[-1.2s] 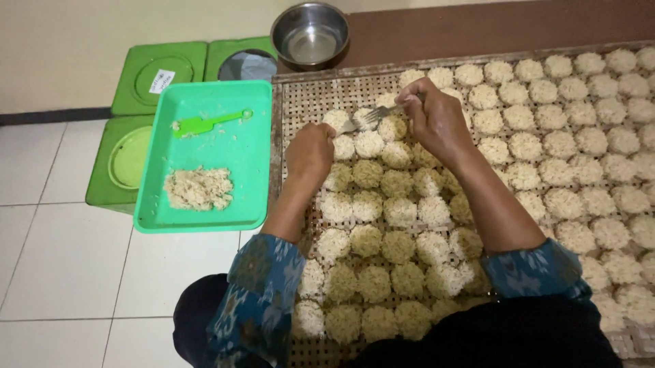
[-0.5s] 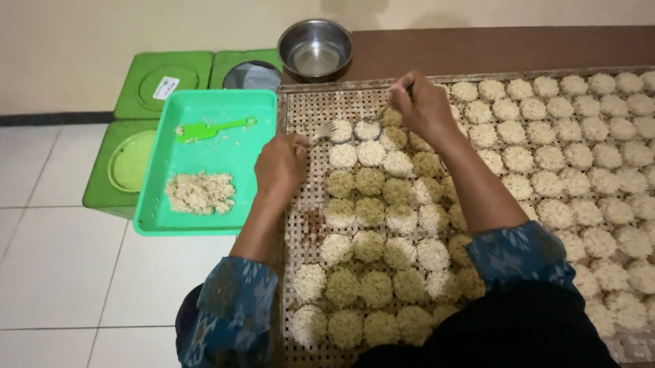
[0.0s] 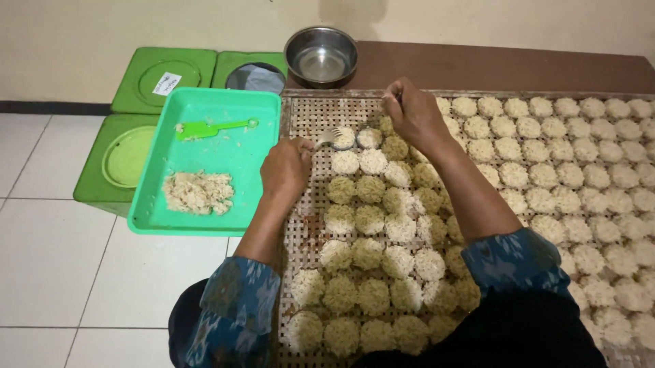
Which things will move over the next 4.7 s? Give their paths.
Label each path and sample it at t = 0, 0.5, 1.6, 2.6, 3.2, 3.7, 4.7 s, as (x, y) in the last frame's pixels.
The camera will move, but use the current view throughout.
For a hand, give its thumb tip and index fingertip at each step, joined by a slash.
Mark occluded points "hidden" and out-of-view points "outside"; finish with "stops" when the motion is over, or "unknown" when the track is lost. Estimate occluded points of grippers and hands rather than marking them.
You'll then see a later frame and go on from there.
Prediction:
metal fork: (321, 141) (323, 137) (345, 144) (346, 142) (358, 139) (367, 143) (318, 133)
metal fork: (376, 116) (374, 119) (395, 122) (398, 124) (407, 122) (406, 121) (391, 130)
left hand: (305, 157)/(312, 153) (309, 154)/(318, 150) (333, 154)/(338, 152) (333, 153)/(339, 152) (345, 152)/(351, 151) (355, 152)/(360, 152) (305, 148)/(309, 144)
right hand: (385, 100)/(388, 101) (382, 105)/(383, 106) (407, 112)/(403, 111) (411, 116)/(406, 117) (423, 109)/(420, 111) (423, 113)/(415, 114) (405, 116)/(399, 120)

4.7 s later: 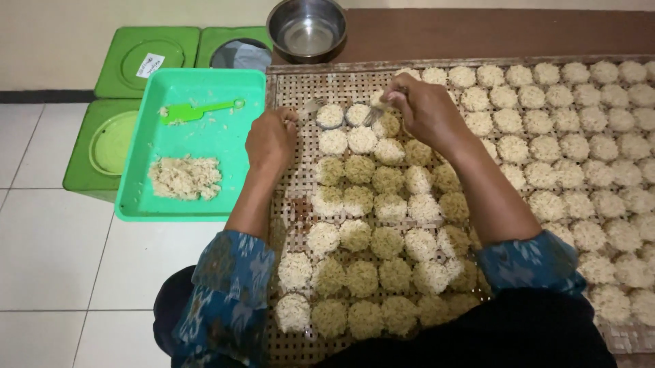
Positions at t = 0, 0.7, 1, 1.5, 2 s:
metal fork: (303, 112) (299, 124) (306, 108) (344, 93) (290, 106)
metal fork: (380, 107) (344, 102) (325, 90) (320, 97) (276, 117)
left hand: (290, 129)/(294, 125) (287, 137)/(290, 135) (299, 114)/(311, 114) (329, 106)/(333, 113) (278, 126)/(283, 137)
right hand: (394, 91)/(388, 95) (356, 81)/(355, 91) (339, 79)/(335, 82) (334, 127)/(326, 123) (330, 59)/(323, 45)

